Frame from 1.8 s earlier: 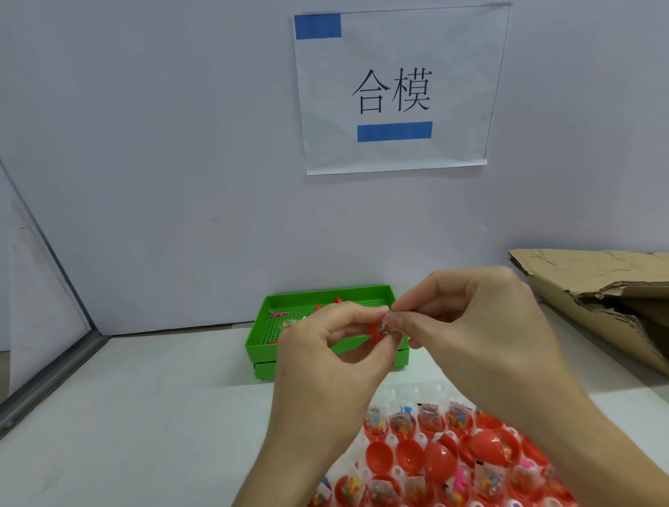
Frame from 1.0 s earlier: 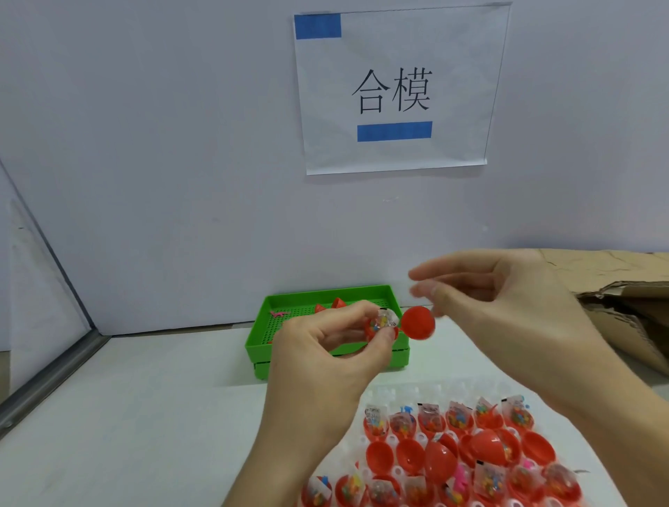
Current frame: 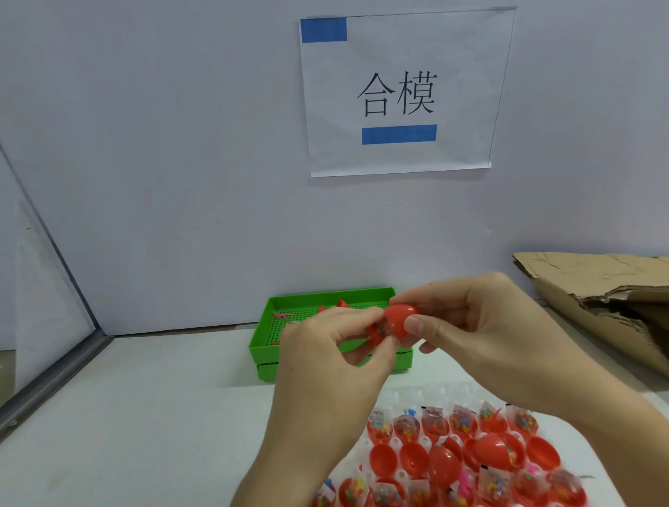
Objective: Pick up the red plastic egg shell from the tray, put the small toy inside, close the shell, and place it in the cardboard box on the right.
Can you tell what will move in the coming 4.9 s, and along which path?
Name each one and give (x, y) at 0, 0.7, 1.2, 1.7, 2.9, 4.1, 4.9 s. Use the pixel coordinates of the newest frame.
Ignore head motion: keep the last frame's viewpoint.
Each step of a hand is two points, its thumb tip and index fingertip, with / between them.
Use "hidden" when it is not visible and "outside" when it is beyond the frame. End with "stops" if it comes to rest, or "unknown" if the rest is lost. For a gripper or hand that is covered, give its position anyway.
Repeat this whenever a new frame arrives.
red plastic egg shell with wrapped toy: (394, 322) (396, 317) (392, 314) (390, 317) (385, 316) (379, 311) (374, 301)
left hand: (398, 336)/(408, 308) (412, 341)/(393, 299) (405, 338)/(390, 289) (400, 335)/(395, 294) (403, 338)/(388, 294) (372, 308)/(386, 300) (380, 311)/(380, 287)
right hand: (400, 321)/(387, 307) (407, 321)/(388, 304) (400, 324)/(383, 299) (396, 323)/(387, 308) (394, 314)/(379, 296) (384, 306)/(372, 301) (384, 321)/(377, 295)

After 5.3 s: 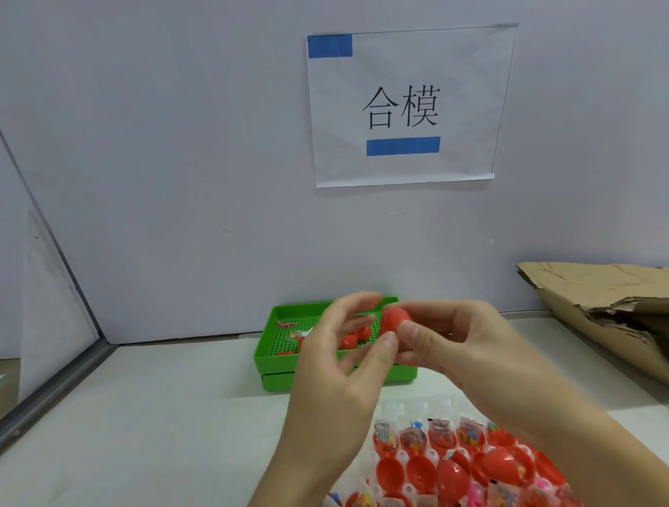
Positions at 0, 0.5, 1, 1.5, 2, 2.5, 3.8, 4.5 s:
red plastic egg shell with wrapped toy: (394, 322) (394, 331) (394, 338) (400, 342) (396, 327) (350, 304) (549, 278) outside
left hand: (405, 337)/(397, 298) (419, 332)/(417, 297) (404, 345)/(412, 300) (395, 339)/(412, 309) (415, 341)/(411, 306) (353, 305)/(357, 292) (417, 355)/(389, 283) (352, 327)/(370, 314)
right hand: (398, 328)/(374, 316) (387, 335)/(367, 330) (398, 324)/(360, 340) (396, 329)/(366, 347) (406, 302)/(364, 328) (391, 315)/(378, 340) (536, 274)/(538, 271) (465, 299)/(456, 309)

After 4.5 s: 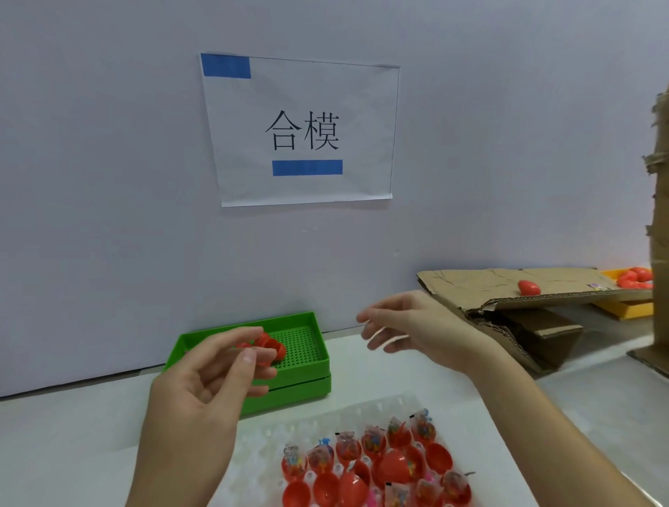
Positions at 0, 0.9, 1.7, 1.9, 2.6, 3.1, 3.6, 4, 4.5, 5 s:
red plastic egg shell with purple toy: (296, 479) (296, 479) (296, 479) (294, 482) (277, 445) (300, 386) (294, 353) (285, 346) (281, 358) (298, 367)
left hand: (247, 356)/(265, 341) (212, 348)/(200, 407) (285, 469)/(278, 482) (287, 484)/(270, 490) (269, 439)/(256, 460) (283, 377)/(277, 363) (291, 362)/(294, 367) (303, 363)/(299, 350) (291, 363)/(287, 354) (318, 376)/(311, 361)
right hand: (364, 313)/(357, 324) (343, 356)/(342, 383) (316, 389)/(312, 416) (318, 388)/(313, 415) (309, 444)/(287, 405) (318, 401)/(301, 370) (290, 376)/(298, 349) (282, 373)/(290, 349) (306, 343)/(306, 344) (304, 341)/(301, 349)

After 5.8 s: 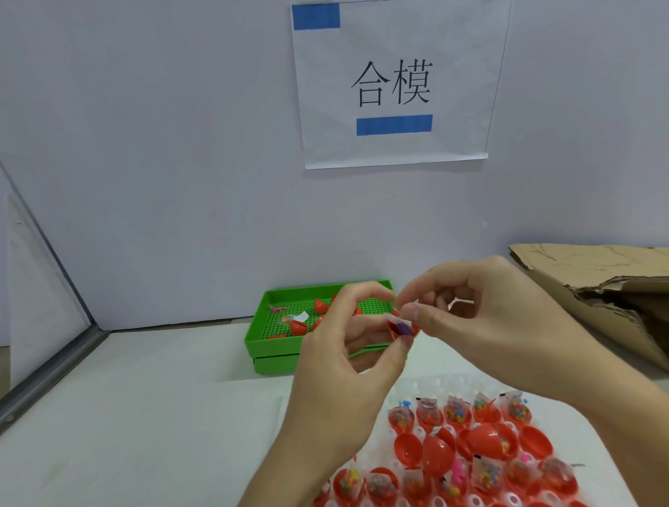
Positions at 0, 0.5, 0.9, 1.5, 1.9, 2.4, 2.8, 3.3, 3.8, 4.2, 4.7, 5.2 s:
red plastic egg shell with purple toy: (403, 325) (417, 324) (409, 308) (397, 308) (394, 316) (427, 341) (417, 332) (390, 321) (394, 306) (392, 330) (387, 317) (384, 311)
left hand: (416, 334)/(403, 305) (411, 334)/(394, 313) (388, 322)/(381, 307) (388, 323)/(379, 303) (396, 326)/(392, 312) (421, 348)/(415, 326) (417, 330)/(433, 312) (397, 319)/(416, 311) (390, 325)/(398, 301) (395, 333)/(412, 326) (397, 329)/(400, 302) (394, 332)/(395, 285)
right hand: (397, 305)/(396, 313) (438, 274)/(423, 282) (453, 294)/(419, 283) (424, 302)/(406, 285) (427, 310)/(406, 284) (414, 327)/(400, 318) (404, 317)/(404, 314) (395, 309)/(372, 297) (407, 316)/(390, 292) (397, 331)/(370, 316) (398, 319)/(368, 295) (392, 330)/(394, 303)

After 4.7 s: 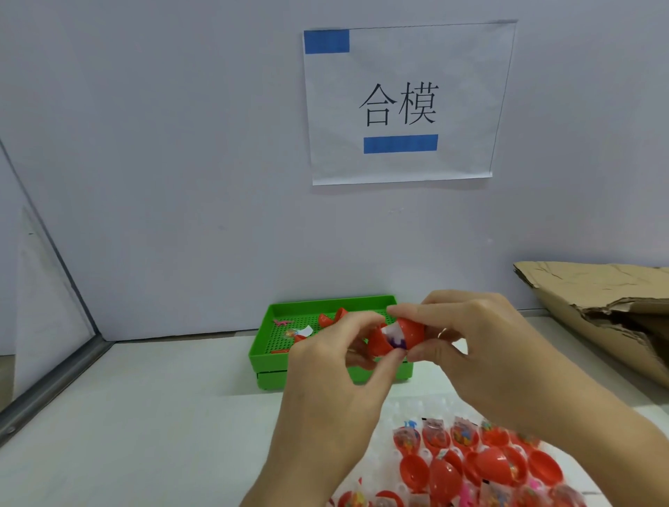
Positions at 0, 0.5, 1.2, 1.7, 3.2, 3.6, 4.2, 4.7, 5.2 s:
red plastic egg shell with purple toy: (395, 337) (392, 331) (387, 334) (392, 336) (392, 335) (393, 326) (390, 322) (384, 321) (386, 332)
left hand: (405, 348)/(408, 323) (403, 353)/(404, 305) (377, 335)/(400, 332) (384, 323)/(401, 315) (386, 312)/(397, 361) (401, 344)/(395, 305) (397, 346)/(393, 294) (400, 349)/(397, 296) (401, 349)/(408, 305)
right hand: (406, 338)/(375, 313) (401, 350)/(403, 323) (405, 311)/(394, 345) (404, 300)/(393, 347) (385, 345)/(373, 329) (397, 337)/(377, 307) (410, 344)/(393, 303) (399, 329)/(388, 304) (400, 344)/(390, 324)

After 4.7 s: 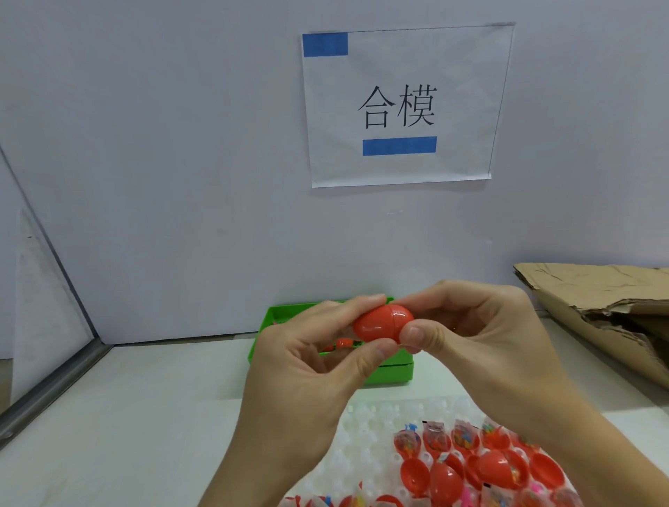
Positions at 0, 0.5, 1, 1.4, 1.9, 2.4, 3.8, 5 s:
red plastic egg shell with purple toy: (384, 324) (386, 335) (389, 349) (384, 330) (385, 330) (380, 331) (378, 341) (369, 314)
left hand: (400, 353)/(396, 298) (401, 352)/(408, 308) (363, 351)/(393, 314) (405, 339)/(404, 310) (411, 355)/(399, 308) (412, 357)/(392, 309) (399, 363)/(397, 317) (380, 321)/(381, 301)
right hand: (399, 332)/(387, 307) (400, 348)/(390, 327) (384, 353)/(383, 346) (403, 335)/(381, 313) (410, 307)/(383, 304) (402, 339)/(382, 308) (381, 348)/(374, 312) (382, 307)/(351, 324)

